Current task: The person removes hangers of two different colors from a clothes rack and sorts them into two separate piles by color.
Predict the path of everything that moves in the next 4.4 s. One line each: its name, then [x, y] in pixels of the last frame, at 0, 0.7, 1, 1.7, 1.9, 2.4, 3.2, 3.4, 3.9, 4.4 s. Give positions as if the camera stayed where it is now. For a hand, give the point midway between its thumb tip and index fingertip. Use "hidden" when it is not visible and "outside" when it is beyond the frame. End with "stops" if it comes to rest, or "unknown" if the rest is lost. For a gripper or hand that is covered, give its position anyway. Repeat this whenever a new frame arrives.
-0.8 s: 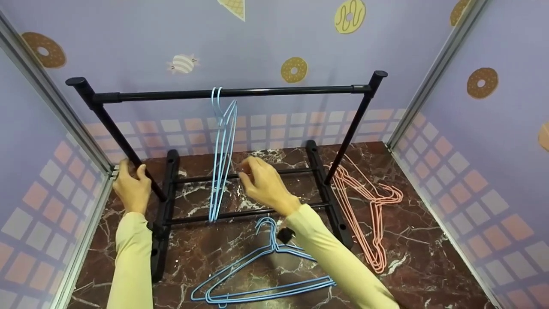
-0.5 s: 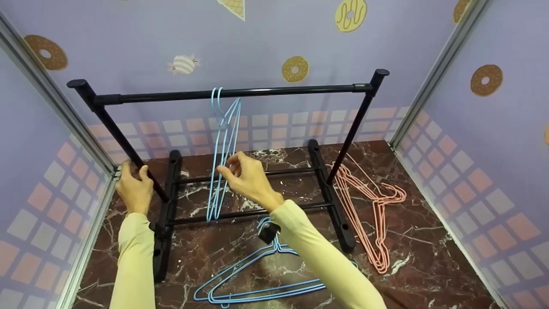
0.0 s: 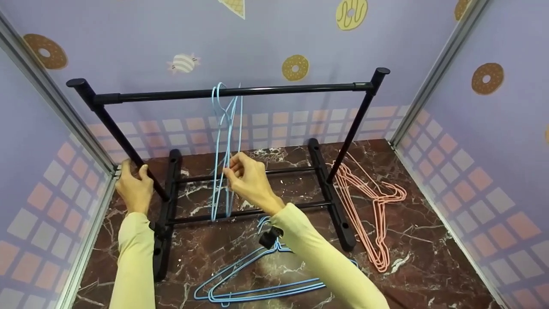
light blue wire hanger: [234, 148] [278, 175] [278, 194] [273, 241] [271, 255] [273, 267] [274, 271] stops
right hand: [225, 167] [288, 194] [302, 203] [306, 227] [305, 236] [306, 245] [304, 245] [301, 238] [288, 192] [269, 162]

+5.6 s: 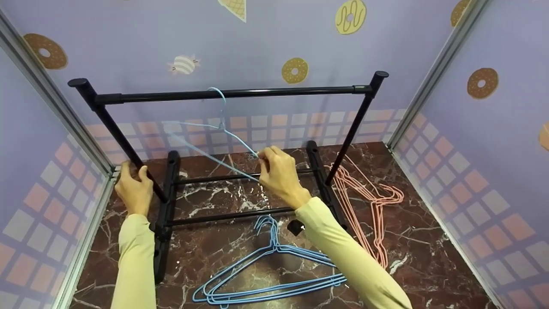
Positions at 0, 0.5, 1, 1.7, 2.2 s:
light blue wire hanger: [222, 148] [238, 132] [255, 189] [275, 267] [274, 273]
right hand: [258, 157] [274, 151] [302, 185] [314, 250] [311, 255]

